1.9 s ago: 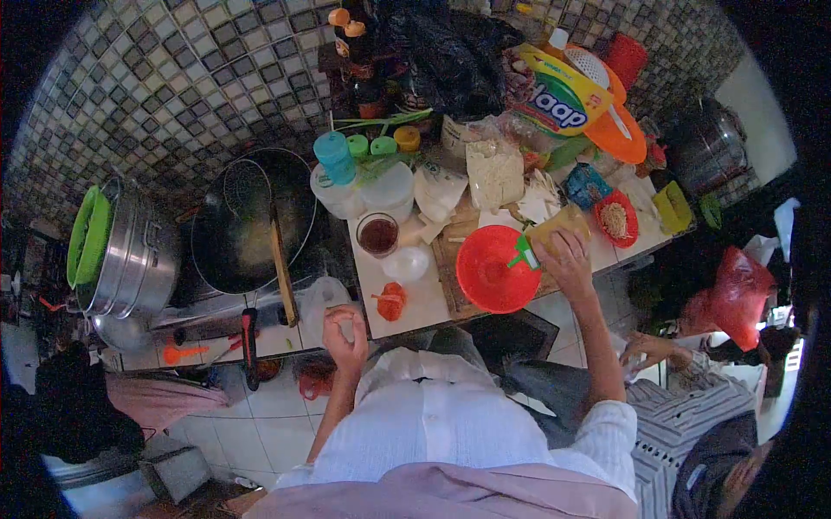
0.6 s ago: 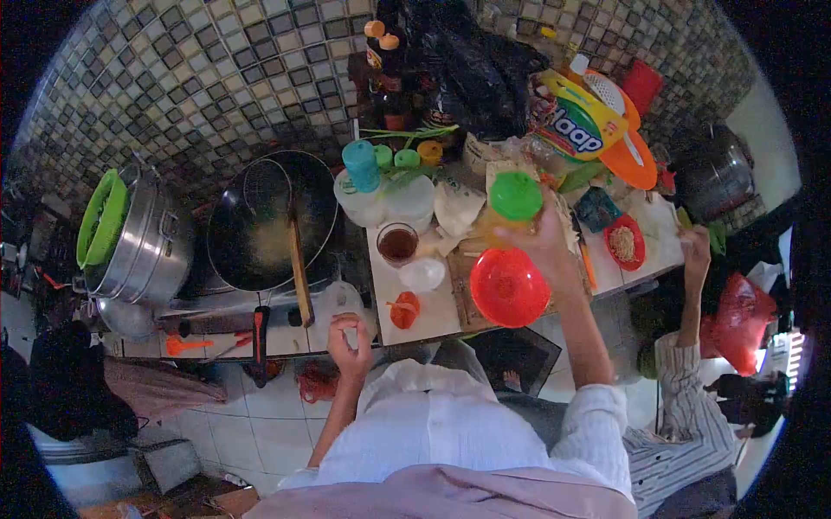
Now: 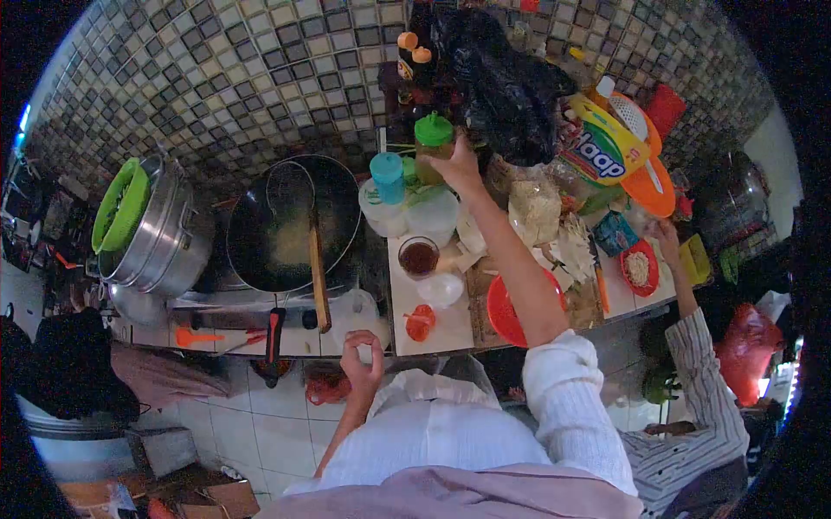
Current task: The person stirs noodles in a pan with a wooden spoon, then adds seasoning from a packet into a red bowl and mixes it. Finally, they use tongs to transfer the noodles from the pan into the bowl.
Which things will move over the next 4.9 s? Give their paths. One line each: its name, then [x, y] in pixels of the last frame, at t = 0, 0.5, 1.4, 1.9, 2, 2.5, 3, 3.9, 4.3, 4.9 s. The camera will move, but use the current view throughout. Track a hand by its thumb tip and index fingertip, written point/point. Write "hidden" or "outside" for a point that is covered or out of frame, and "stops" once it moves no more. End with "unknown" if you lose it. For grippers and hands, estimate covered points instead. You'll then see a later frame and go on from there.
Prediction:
teal seasoning packet: [614, 234] [614, 234] [613, 276] [594, 316] [591, 317] [573, 316] [564, 316] [560, 309] [562, 313] [561, 319]
left hand: [373, 339]/[369, 338] [407, 321]/[404, 315] [581, 302]/[569, 271] [591, 337]/[586, 329] [590, 336]/[583, 331] [574, 338]/[567, 331] [569, 335]/[564, 330] [567, 326]/[563, 328] [570, 327]/[565, 327] [570, 332]/[566, 333]
right hand: [425, 157]/[451, 126] [502, 233]/[502, 217] [631, 273]/[627, 270] [596, 328]/[586, 312] [593, 332]/[582, 315] [577, 324]/[570, 318] [566, 318]/[561, 316] [561, 311]/[559, 309] [563, 315]/[559, 314] [562, 320]/[558, 320]

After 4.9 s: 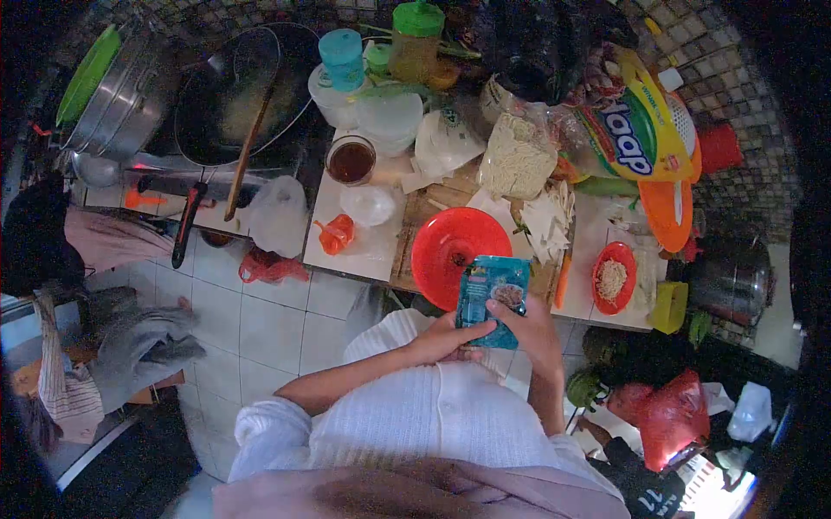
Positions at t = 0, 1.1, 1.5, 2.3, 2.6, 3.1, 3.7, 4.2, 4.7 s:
teal seasoning packet: [492, 301] [544, 289] [545, 292] [512, 297] [501, 295] [491, 291] [488, 289] [483, 286] [490, 290]
left hand: [494, 323]/[493, 318] [470, 346]/[477, 324] [415, 283]/[446, 287] [467, 326]/[475, 305] [461, 334]/[467, 309] [454, 330]/[456, 308] [452, 328]/[454, 307] [449, 326]/[450, 305] [457, 333]/[455, 305]
right hand: [492, 302]/[490, 298] [575, 304]/[568, 297] [575, 303]/[576, 299] [543, 280]/[538, 285] [526, 269]/[522, 277] [513, 263]/[510, 269] [511, 261]/[510, 265] [503, 259]/[506, 264] [515, 267]/[517, 263]

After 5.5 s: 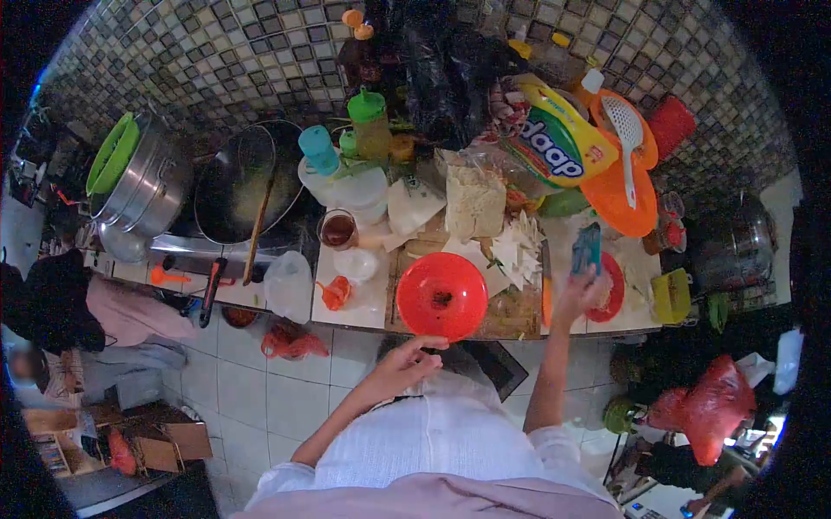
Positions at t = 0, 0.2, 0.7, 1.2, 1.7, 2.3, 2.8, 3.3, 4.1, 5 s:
metal spoon: hidden hidden hidden hidden hidden [547, 393] [547, 393] [505, 306] [463, 310] [439, 309]
left hand: [437, 362]/[445, 343] [435, 365]/[443, 347] [420, 361]/[418, 346] [425, 375]/[436, 357] [399, 372]/[418, 356] [380, 337]/[382, 306] [400, 319]/[402, 292] [402, 321]/[407, 301] [402, 320]/[403, 297] [380, 327]/[383, 297]
right hand: [592, 267]/[591, 270] [577, 259]/[576, 264] [549, 289]/[549, 296] [516, 294]/[512, 296] [509, 301]/[513, 319] [471, 326]/[481, 317] [515, 335]/[528, 324] [522, 322]/[530, 320] [485, 333]/[490, 324] [459, 317]/[463, 315]

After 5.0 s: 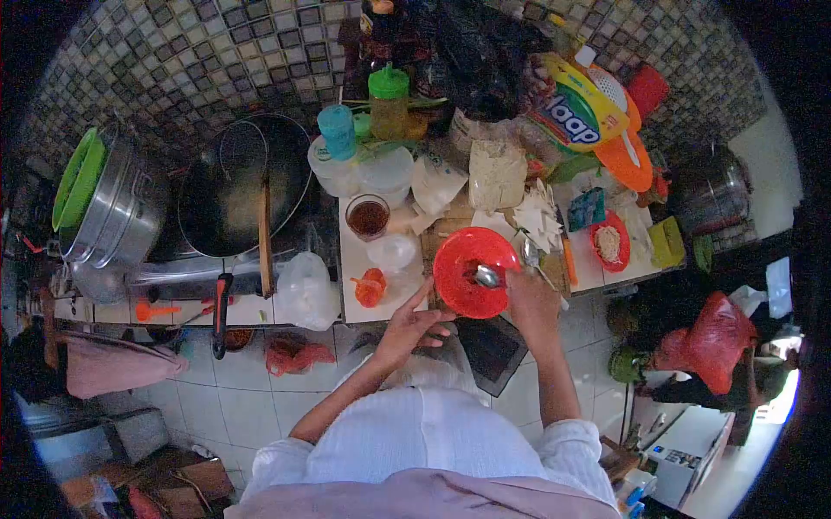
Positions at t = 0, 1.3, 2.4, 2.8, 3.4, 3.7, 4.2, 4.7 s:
metal spoon: [497, 280] [486, 284] [495, 285] [480, 280] [482, 288] [481, 295] [486, 254] [493, 255]
left hand: [437, 313]/[428, 282] [420, 305]/[425, 284] [424, 313]/[433, 293] [424, 312]/[431, 295] [420, 311]/[428, 295] stops
right hand: [512, 286]/[513, 283] [506, 280]/[511, 282] [516, 287]/[516, 285] [508, 288]/[507, 282] [501, 297]/[503, 296] [499, 301]/[503, 296] [517, 270]/[510, 259] [520, 262]/[518, 256]

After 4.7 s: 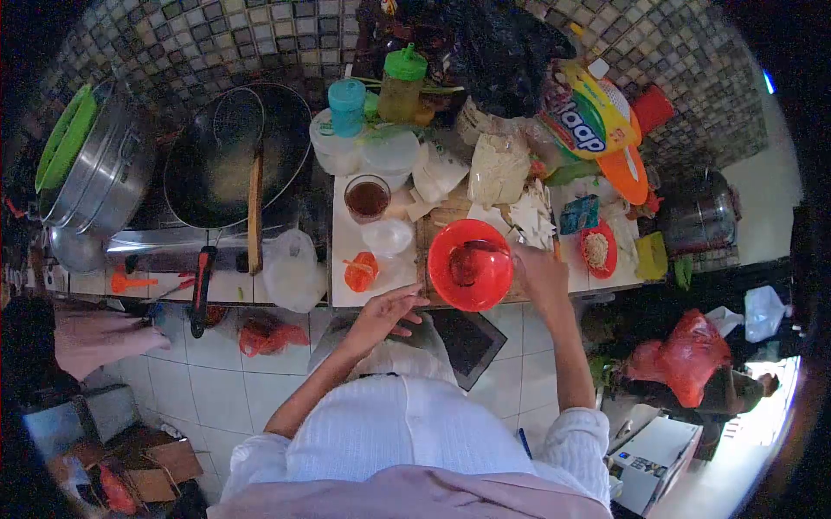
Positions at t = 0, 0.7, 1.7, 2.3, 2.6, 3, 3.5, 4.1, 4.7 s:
metal spoon: [492, 249] [500, 283] [487, 276] [484, 260] [499, 253] [494, 273] [492, 284] [490, 261] [498, 270]
right hand: [517, 259]/[515, 253] [516, 288]/[521, 282] [505, 285]/[508, 282] [506, 272]/[505, 267] [523, 263]/[523, 257] [522, 285]/[523, 281] [519, 284]/[518, 280] [513, 266]/[516, 264] [526, 264]/[523, 262]

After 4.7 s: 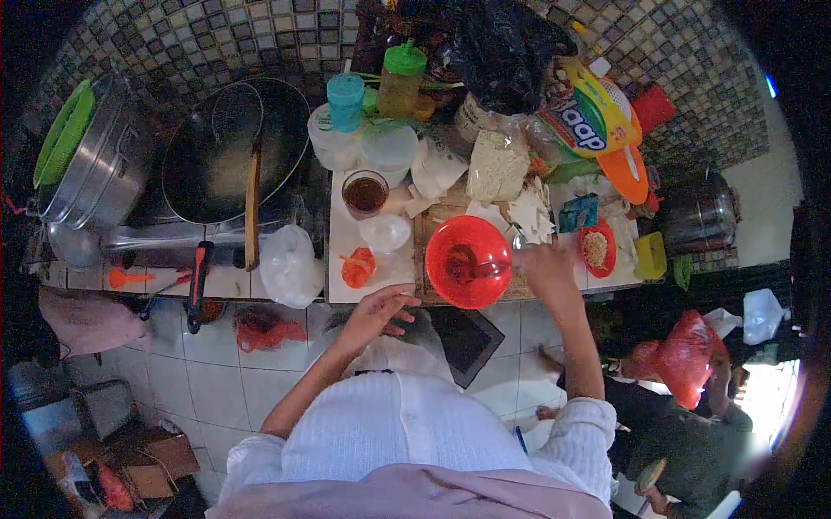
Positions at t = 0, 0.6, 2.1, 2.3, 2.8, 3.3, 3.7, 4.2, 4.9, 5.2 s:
metal spoon: [496, 267] [479, 254] [494, 271] [489, 253] [488, 243] [489, 238] [494, 258] [481, 250] stops
left hand: [405, 298]/[413, 287] [403, 299]/[411, 287] [427, 304]/[429, 290] [432, 303]/[434, 287] [433, 307]/[434, 291] [436, 305]/[439, 291] [435, 305]/[438, 291] [432, 303]/[436, 289] [429, 299]/[431, 286] [430, 295]/[432, 284]
right hand: [524, 262]/[521, 260] [512, 253]/[508, 250] [520, 276]/[519, 271] [534, 251]/[525, 246] [526, 220]/[516, 219] [526, 223]/[512, 219] [525, 248]/[521, 245] [511, 252]/[511, 246] [514, 247]/[518, 246] [514, 244]/[517, 241]

